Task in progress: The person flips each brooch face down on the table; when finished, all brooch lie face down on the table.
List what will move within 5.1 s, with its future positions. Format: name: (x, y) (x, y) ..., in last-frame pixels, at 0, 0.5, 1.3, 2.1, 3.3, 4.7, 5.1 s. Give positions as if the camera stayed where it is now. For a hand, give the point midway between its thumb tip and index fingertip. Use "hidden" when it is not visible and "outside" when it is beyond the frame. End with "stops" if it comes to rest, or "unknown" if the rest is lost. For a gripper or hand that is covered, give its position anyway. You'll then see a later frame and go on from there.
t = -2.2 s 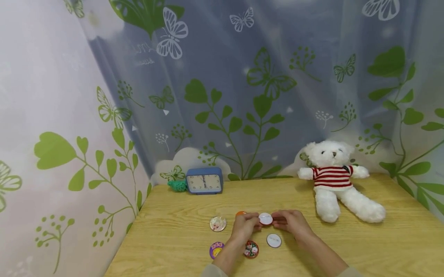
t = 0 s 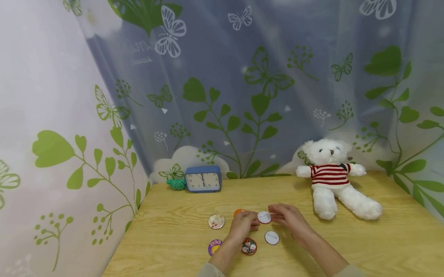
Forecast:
left hand: (256, 211) (246, 205) (231, 204) (235, 208) stops
right hand: (270, 203) (264, 203) (256, 202) (249, 203) (246, 208) stops

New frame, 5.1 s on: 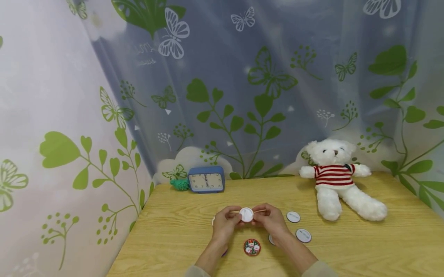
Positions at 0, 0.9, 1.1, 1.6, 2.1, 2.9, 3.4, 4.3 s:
left hand: (241, 209) (239, 211) (238, 210) (239, 210) (239, 209) (239, 209) (238, 208) (216, 205)

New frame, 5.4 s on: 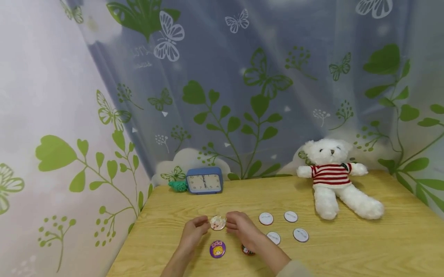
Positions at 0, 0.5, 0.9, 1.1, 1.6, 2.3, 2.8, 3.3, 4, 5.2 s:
left hand: (210, 216) (211, 216) (213, 218) (213, 218) (216, 214) (217, 211) (216, 213) (214, 215) stops
right hand: (228, 210) (227, 211) (227, 212) (226, 213) (220, 219) (221, 218) (223, 216) (224, 215) (226, 213) (228, 212)

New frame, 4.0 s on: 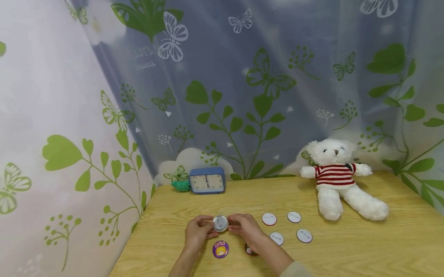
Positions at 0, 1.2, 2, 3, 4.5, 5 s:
left hand: (214, 217) (214, 216) (215, 220) (207, 233) (215, 239) (220, 244)
right hand: (229, 213) (231, 212) (233, 212) (235, 218) (228, 229) (225, 232)

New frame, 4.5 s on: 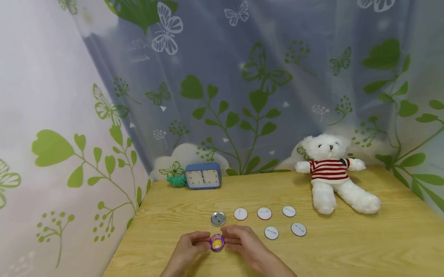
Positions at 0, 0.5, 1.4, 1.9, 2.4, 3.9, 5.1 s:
left hand: (211, 234) (216, 239) (214, 232) (213, 231) (214, 228) (209, 225) (209, 223)

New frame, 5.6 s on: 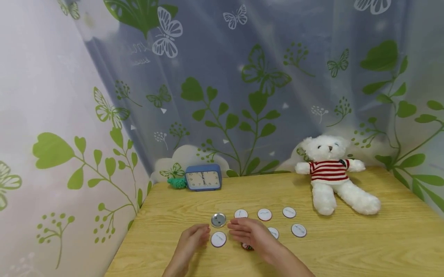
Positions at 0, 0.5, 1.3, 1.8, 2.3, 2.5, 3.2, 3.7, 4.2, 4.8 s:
red and green patterned brooch: (247, 245) (247, 245) (247, 245) (248, 243) (248, 243) (248, 241) (249, 244) (248, 237) stops
left hand: (208, 221) (218, 220) (235, 230) (239, 231) (240, 232) (241, 233) (244, 237) (244, 234) (242, 231) (240, 230)
right hand: (234, 216) (253, 211) (259, 221) (258, 226) (254, 229) (252, 230) (248, 233) (248, 228) (246, 231) (246, 232)

